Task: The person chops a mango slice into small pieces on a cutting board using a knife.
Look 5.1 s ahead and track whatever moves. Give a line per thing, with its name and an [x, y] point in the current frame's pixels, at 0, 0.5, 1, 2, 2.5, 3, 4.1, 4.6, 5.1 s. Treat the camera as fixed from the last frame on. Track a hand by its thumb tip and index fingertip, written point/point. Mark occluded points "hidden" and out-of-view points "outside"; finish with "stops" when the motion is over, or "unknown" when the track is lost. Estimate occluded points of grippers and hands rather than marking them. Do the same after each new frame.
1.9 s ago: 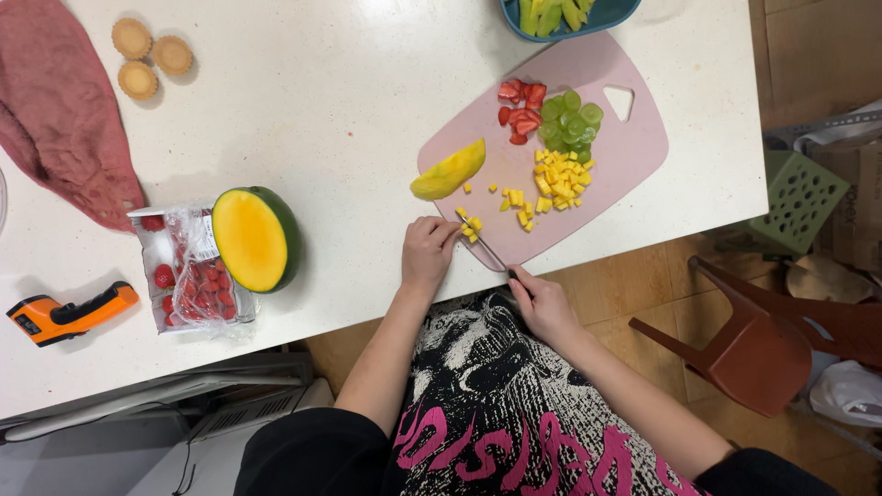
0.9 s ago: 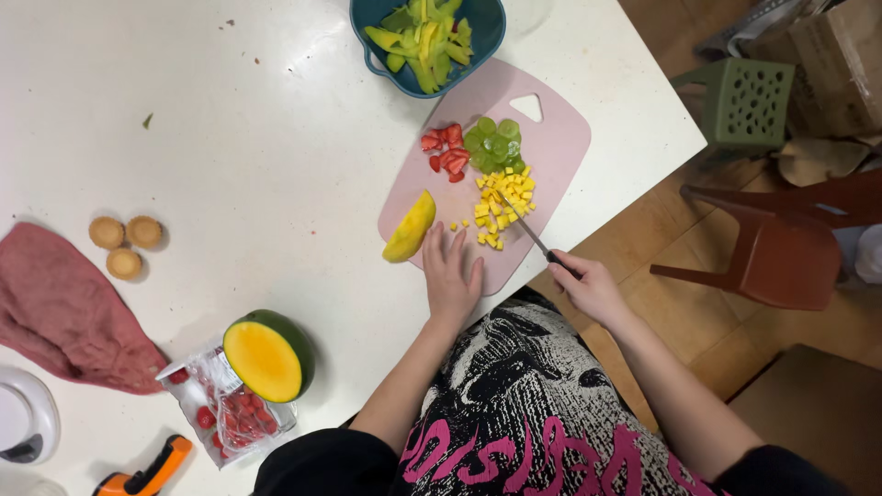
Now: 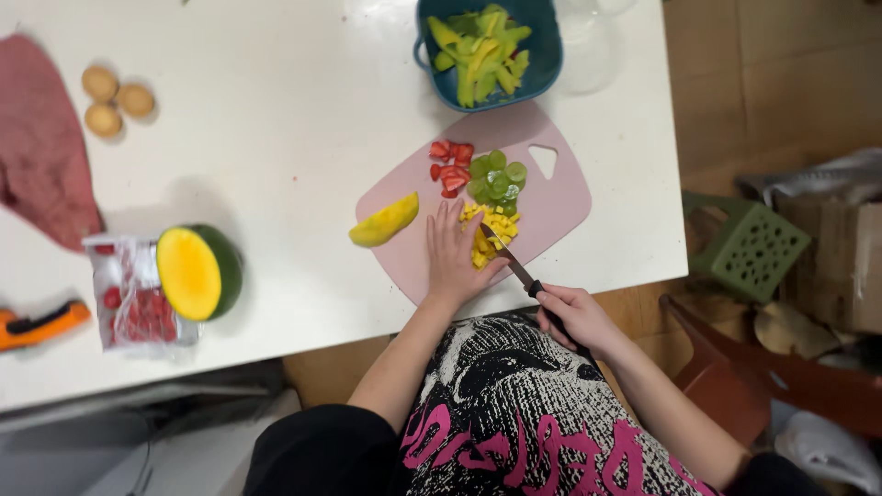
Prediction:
black-handled knife: [522, 274] [545, 280] [538, 278] [546, 276] [559, 269] [564, 271] [562, 271] [562, 273] [558, 243]
pile of diced mango: [492, 230] [480, 238] [478, 238] [478, 241] [512, 278] stops
left hand: [503, 257]/[477, 213] [466, 229]/[441, 203] [482, 243]/[441, 208] [458, 231]/[453, 221] [534, 322]/[531, 305] unknown
right hand: [544, 297]/[527, 298] [569, 303]/[552, 303] [563, 305]/[552, 277] [570, 307]/[563, 276] [579, 302]/[575, 274] [586, 306]/[583, 276] [580, 304]/[578, 275] [582, 306]/[579, 275] [574, 279]/[574, 251]

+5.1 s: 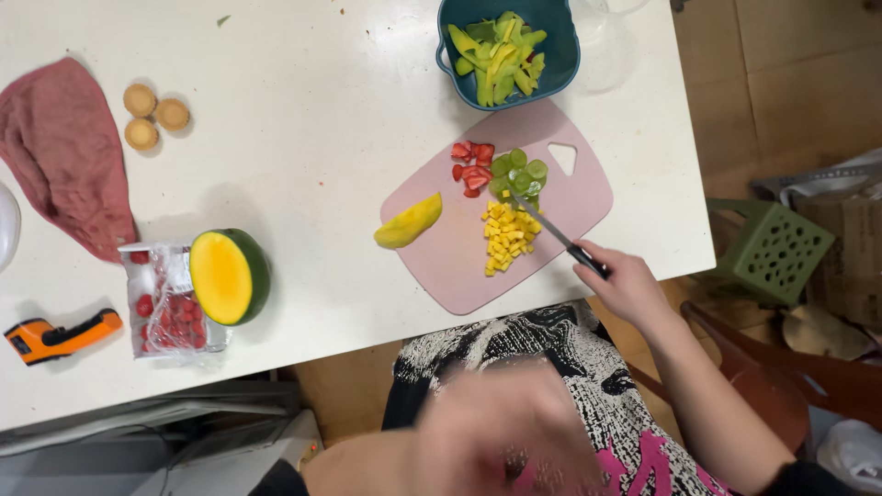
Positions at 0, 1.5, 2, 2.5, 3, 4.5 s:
black-handled knife: [561, 237] [492, 266] [508, 254] [472, 268] [458, 246] [455, 236]
large peeled mango wedge: [409, 222] [440, 211] [445, 224] [437, 223] [439, 215] [437, 211]
left hand: [559, 487]/[555, 489] [439, 241]/[427, 211] [429, 232]/[447, 211] [433, 257]/[413, 218] [449, 255]/[430, 206] [447, 247]/[432, 205]
right hand: [578, 271]/[577, 245] [495, 298]/[497, 277] [509, 289]/[511, 272] [480, 296]/[482, 279] [466, 275]/[466, 257] [460, 263]/[462, 248]

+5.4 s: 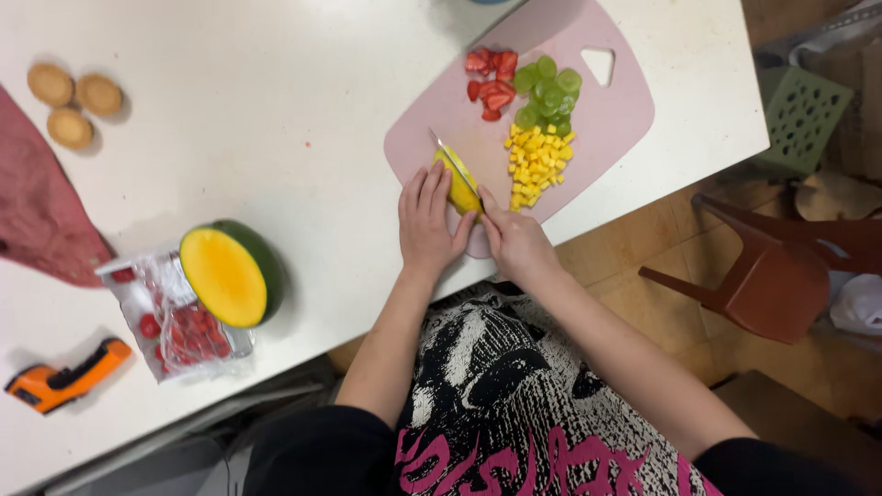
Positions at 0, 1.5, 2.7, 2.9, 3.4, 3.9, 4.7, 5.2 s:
black-handled knife: [471, 189] [546, 270] [525, 244] [523, 242] [515, 252] [495, 254] [483, 256] [507, 256]
large peeled mango wedge: [458, 183] [457, 193] [402, 158] [397, 144] stops
flat mango slice: hidden [475, 195] [455, 215] [461, 218] [451, 231] [445, 220] stops
left hand: [472, 210]/[444, 168] [466, 197]/[437, 160] [418, 166]/[407, 138] [445, 213]/[458, 187] [439, 233]/[450, 221] [443, 235]/[442, 205] [448, 230]/[435, 199] [445, 234]/[442, 202]
right hand: [482, 220]/[478, 187] [563, 310]/[557, 274] [534, 288]/[535, 252] [532, 285]/[533, 249] [524, 287]/[524, 251] [508, 293]/[507, 263] [491, 294]/[491, 262] [518, 296]/[517, 264]

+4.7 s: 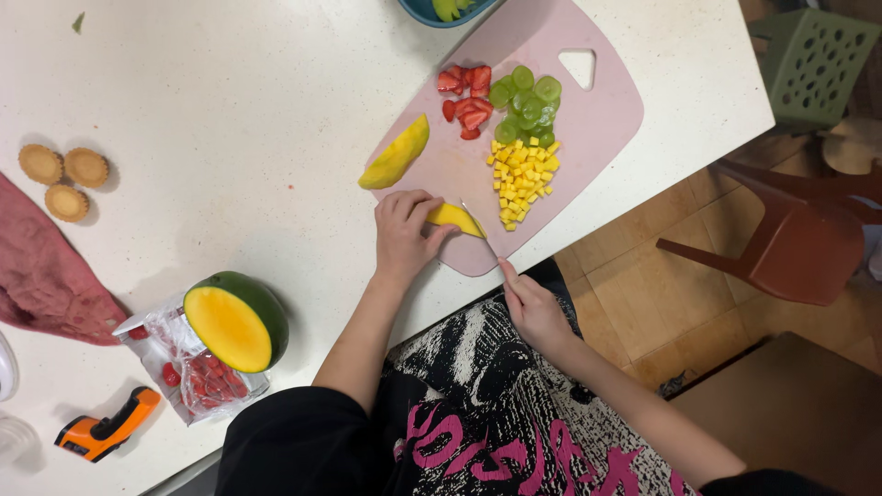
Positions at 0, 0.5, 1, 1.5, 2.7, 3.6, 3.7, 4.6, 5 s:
black-handled knife: [493, 252] [517, 249] [510, 248] [542, 259] [490, 206] [479, 228] [479, 228] [476, 218] [475, 218]
flat mango slice: [449, 216] [454, 220] [450, 222] [427, 217] [448, 203] [445, 190] stops
left hand: [455, 231]/[439, 204] [453, 235]/[446, 206] [462, 234]/[456, 209] [506, 220]/[503, 216] [462, 229]/[433, 202] [458, 221]/[429, 181] [458, 221]/[430, 182] [467, 227]/[424, 184] [464, 230]/[423, 183]
right hand: [506, 288]/[502, 257] [532, 287]/[528, 256] [536, 284]/[526, 258] [565, 296]/[555, 272] [496, 241]/[496, 215] [493, 259]/[490, 229] [491, 259]/[488, 228] [494, 248]/[488, 222] [491, 246]/[485, 219]

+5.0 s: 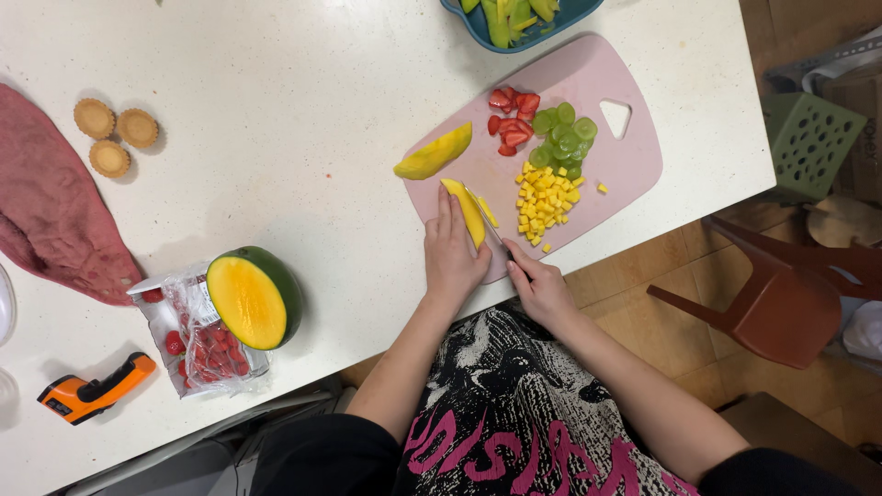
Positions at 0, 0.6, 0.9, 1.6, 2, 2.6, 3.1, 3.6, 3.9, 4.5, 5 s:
black-handled knife: [496, 237] [494, 229] [502, 246] [495, 233] [495, 238] [490, 228] [490, 220] [503, 249] [533, 264] [544, 262] [561, 250]
flat mango slice: [469, 209] [463, 208] [462, 208] [463, 203] [460, 201] [463, 204] [461, 205] [462, 204] [459, 219] [454, 245] [454, 245]
thin mango trimmings: [487, 209] [487, 209] [487, 209] [487, 209] [487, 209] [487, 209] [487, 209] [487, 209] [487, 209] [491, 219] [490, 37]
left hand: [484, 247]/[453, 196] [475, 248]/[451, 197] [475, 237]/[450, 193] [469, 221]/[455, 188] [466, 224]/[454, 188] [464, 230]/[457, 192] [462, 230]/[455, 192] [463, 225]/[456, 191] [485, 226]/[477, 190] [481, 206]/[486, 203] [489, 55]/[494, 22]
right hand: [509, 266]/[505, 239] [505, 256]/[503, 234] [511, 270]/[510, 248] [504, 258]/[501, 234] [505, 266]/[505, 244] [496, 254]/[495, 228] [503, 247]/[501, 226] [516, 282]/[514, 263] [549, 298]/[540, 274] [557, 297]/[548, 272] [571, 289]/[563, 264]

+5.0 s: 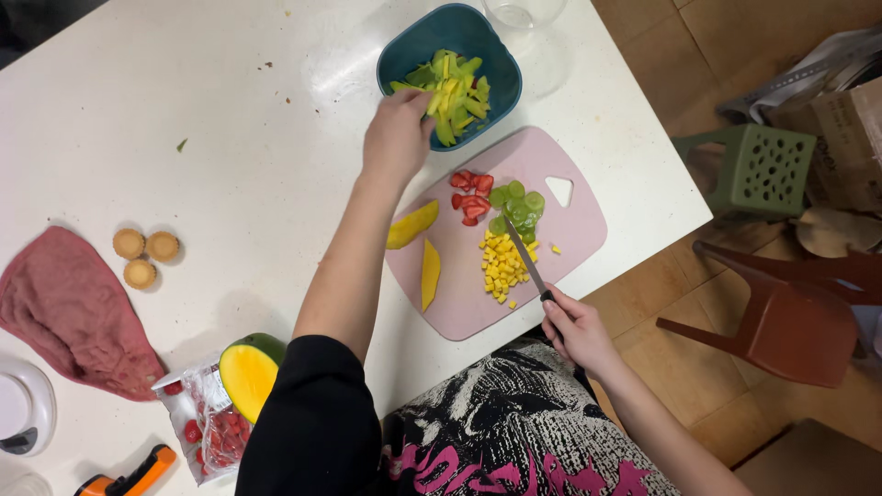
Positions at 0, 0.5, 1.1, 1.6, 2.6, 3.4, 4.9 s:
black-handled knife: [533, 271] [495, 280] [509, 282] [506, 286] [463, 267] [458, 261] [450, 257]
flat mango slice: [430, 273] [430, 250] [430, 243] [431, 236] [448, 253] [441, 244] [435, 237]
thin mango trimmings: [436, 102] [444, 82] hidden hidden hidden hidden hidden
left hand: [433, 116]/[433, 91] [463, 275]/[454, 252] [435, 267]/[421, 243] [436, 248]/[422, 216] [448, 270]/[433, 242] [445, 264]/[436, 243] [435, 254]/[430, 242]
right hand: [548, 305]/[539, 284] [512, 313]/[506, 281] [520, 313]/[517, 289] [515, 317]/[511, 293] [480, 304]/[473, 267] [475, 307]/[468, 268] [468, 298]/[457, 260]

